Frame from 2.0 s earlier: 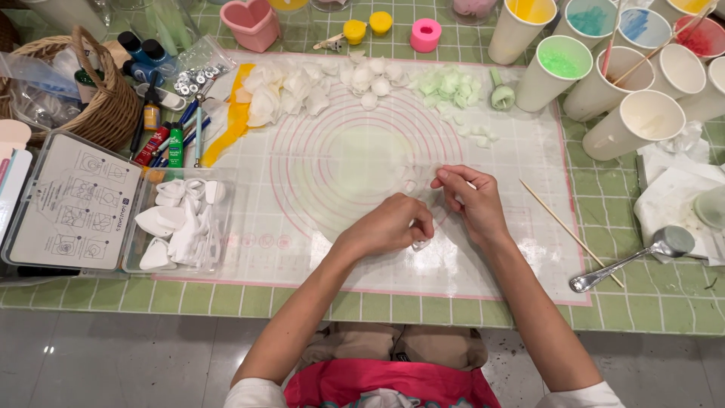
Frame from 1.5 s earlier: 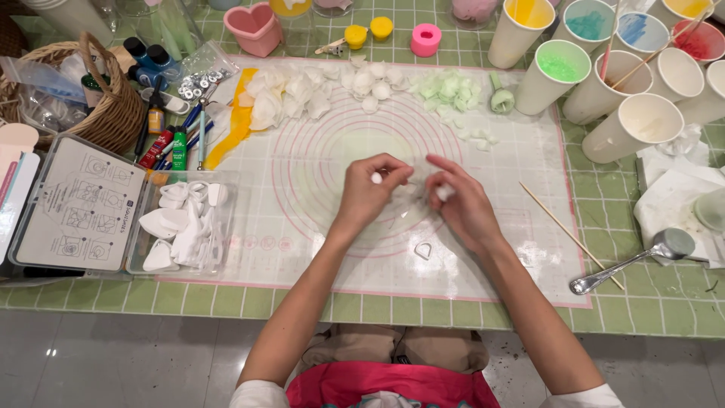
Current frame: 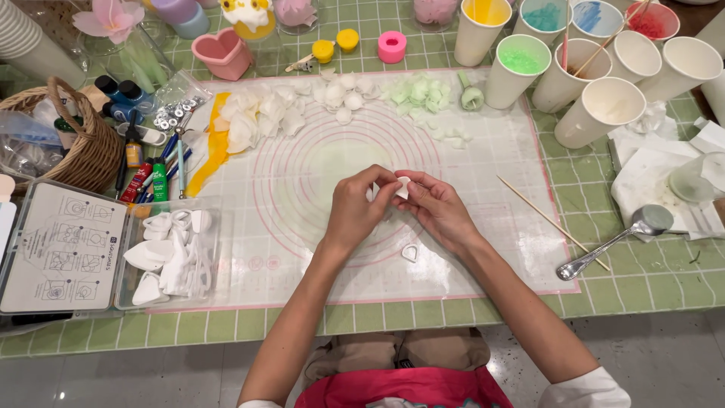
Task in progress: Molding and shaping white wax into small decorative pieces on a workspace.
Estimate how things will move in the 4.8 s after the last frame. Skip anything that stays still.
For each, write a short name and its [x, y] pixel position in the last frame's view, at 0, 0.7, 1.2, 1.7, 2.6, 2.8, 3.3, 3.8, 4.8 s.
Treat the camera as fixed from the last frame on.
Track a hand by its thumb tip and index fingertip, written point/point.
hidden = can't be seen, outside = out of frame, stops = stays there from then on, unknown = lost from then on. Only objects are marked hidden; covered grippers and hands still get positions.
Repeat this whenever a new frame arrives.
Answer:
white convex petal mold half: [373, 190] [373, 191] [371, 192] [371, 181] [379, 173] [380, 179] [391, 182] [400, 188] [411, 187]
left hand: [396, 184]/[393, 181] [397, 183]/[393, 184] [398, 181]/[387, 181] [372, 170]/[371, 164] [381, 176]/[385, 157] [386, 182]/[388, 166] [387, 175]/[389, 171] [402, 178]/[396, 177] [421, 196]/[420, 175]

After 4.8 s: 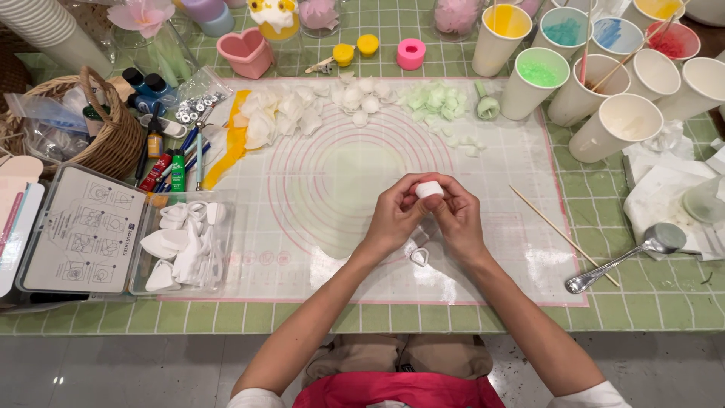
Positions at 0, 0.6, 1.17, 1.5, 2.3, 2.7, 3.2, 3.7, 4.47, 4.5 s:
white concave petal mold half: [429, 188] [426, 193] [420, 182] [428, 185] [433, 184] [431, 187] [441, 204] [442, 209] hidden hidden
white convex petal mold half: [427, 192] [422, 195] [415, 185] [424, 188] [395, 194] [392, 194] [378, 188] [380, 191] stops
thin translucent wax petal: hidden hidden hidden hidden [432, 184] [428, 186] [409, 179] [414, 180] stops
left hand: [437, 201]/[436, 181] [423, 196]/[431, 186] [417, 181]/[418, 161] [423, 189]/[422, 173] [425, 191]/[423, 177] [420, 188]/[417, 185] [403, 178]/[397, 183] [408, 180]/[401, 188] stops
right hand: [428, 196]/[420, 181] [424, 199]/[417, 186] [437, 184]/[417, 170] [439, 183]/[425, 171] [445, 179]/[434, 178] [442, 183]/[431, 178] [414, 200]/[420, 182] [419, 194]/[422, 186] stops

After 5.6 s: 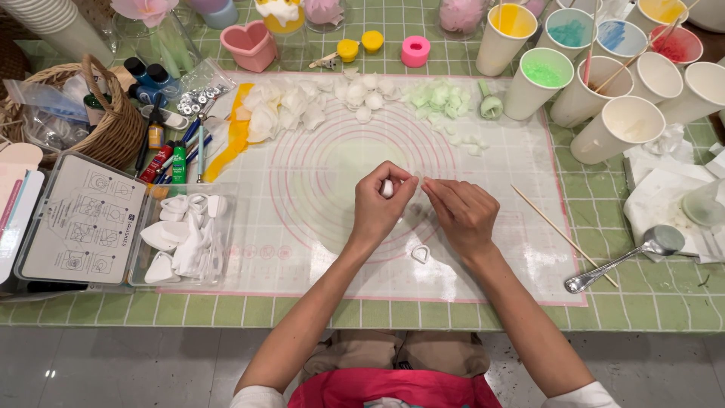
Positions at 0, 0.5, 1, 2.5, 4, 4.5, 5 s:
teardrop-shaped petal cutter: [419, 254] [419, 254] [419, 254] [385, 200] [394, 205] [394, 200] [395, 198]
left hand: [415, 180]/[409, 186] [416, 180]/[416, 184] [417, 182]/[416, 185] [388, 212]/[387, 195] [389, 203]/[387, 198] stops
right hand: [427, 186]/[430, 183] [429, 183]/[433, 177] [433, 182]/[434, 177] [418, 206]/[406, 196] [402, 206]/[409, 214] [395, 210]/[398, 203] [393, 209]/[398, 205]

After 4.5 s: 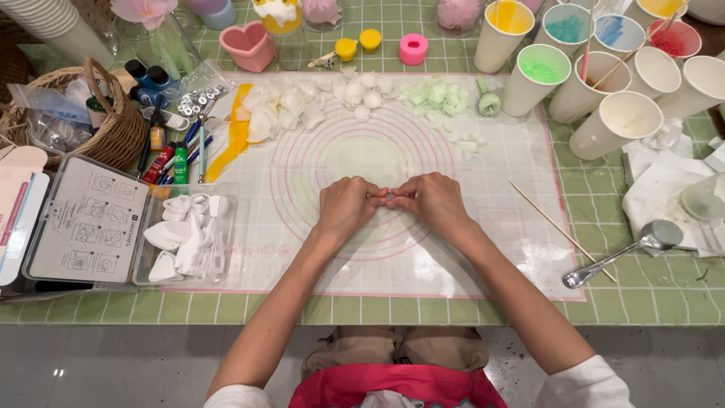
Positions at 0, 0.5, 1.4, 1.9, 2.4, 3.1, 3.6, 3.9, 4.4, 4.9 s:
teardrop-shaped petal cutter: [389, 194] [390, 192] [391, 197] [388, 195] [397, 169] [409, 183] [406, 193] [408, 191] [408, 207] [426, 248]
white convex petal mold half: hidden hidden hidden hidden hidden [372, 186] [373, 189] [376, 189] [382, 199] [385, 187]
left hand: [383, 196]/[384, 192] [385, 197]/[384, 194] [394, 206]/[388, 190] [394, 203]/[386, 189] [394, 175]/[394, 170] [403, 186]/[399, 180] [402, 194]/[399, 188] [404, 193]/[401, 188] [408, 200]/[414, 197] [418, 182]/[421, 178]
right hand: [390, 204]/[393, 197] [388, 203]/[393, 199] [401, 220]/[402, 190] [400, 218]/[403, 193] [401, 199]/[404, 157] [410, 198]/[407, 171] [408, 204]/[400, 179] [409, 203]/[403, 179] [443, 167]/[436, 170] [441, 171]/[434, 174]

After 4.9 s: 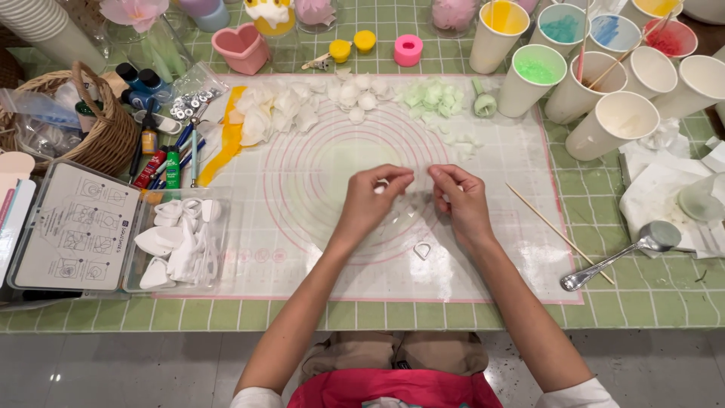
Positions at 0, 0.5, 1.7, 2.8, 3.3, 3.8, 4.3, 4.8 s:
white concave petal mold half: [432, 188] [431, 183] [416, 181] [417, 175] [418, 174] [423, 175] stops
white convex petal mold half: [379, 188] [373, 175] hidden [391, 170] [409, 176] [418, 177] [427, 179] [426, 179]
left hand: [413, 183]/[416, 179] [401, 169]/[405, 167] [415, 176]/[406, 179] [410, 179]/[391, 157] [421, 184]/[417, 167] [436, 198]/[435, 174] [435, 186]/[434, 166] [425, 175]/[433, 168]

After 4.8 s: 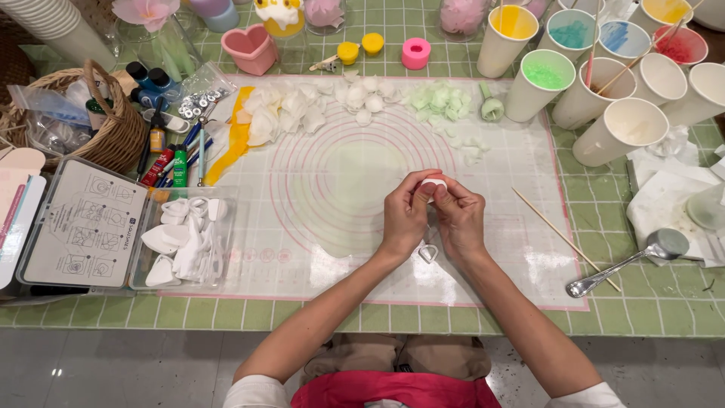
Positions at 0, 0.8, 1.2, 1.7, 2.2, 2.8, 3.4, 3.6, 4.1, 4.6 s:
white concave petal mold half: [434, 182] [428, 180] [438, 177] [435, 184] [440, 177] [445, 191] [450, 206] [449, 206] [470, 182] [454, 191]
white convex petal mold half: [432, 185] [424, 182] [426, 178] [396, 189] [394, 190] [385, 191] [386, 191] [387, 192] [380, 186] hidden
thin translucent wax petal: hidden hidden hidden [434, 184] [433, 179] [420, 185] [423, 182] [422, 183] [445, 165] hidden
left hand: [431, 181]/[439, 173] [423, 171]/[423, 161] [427, 182]/[425, 168] [423, 180]/[425, 172] [422, 182]/[420, 180] [414, 183]/[409, 189] [418, 183]/[414, 189] [418, 183]/[415, 189] [409, 176]/[405, 178] [428, 281]/[425, 253]
right hand: [439, 186]/[429, 176] [435, 187]/[425, 170] [442, 181]/[433, 164] [447, 184]/[436, 183] [450, 176]/[437, 170] [424, 195]/[429, 183] [424, 193]/[434, 179] [425, 189]/[429, 183] [450, 167]/[453, 162] [451, 163]/[452, 156]

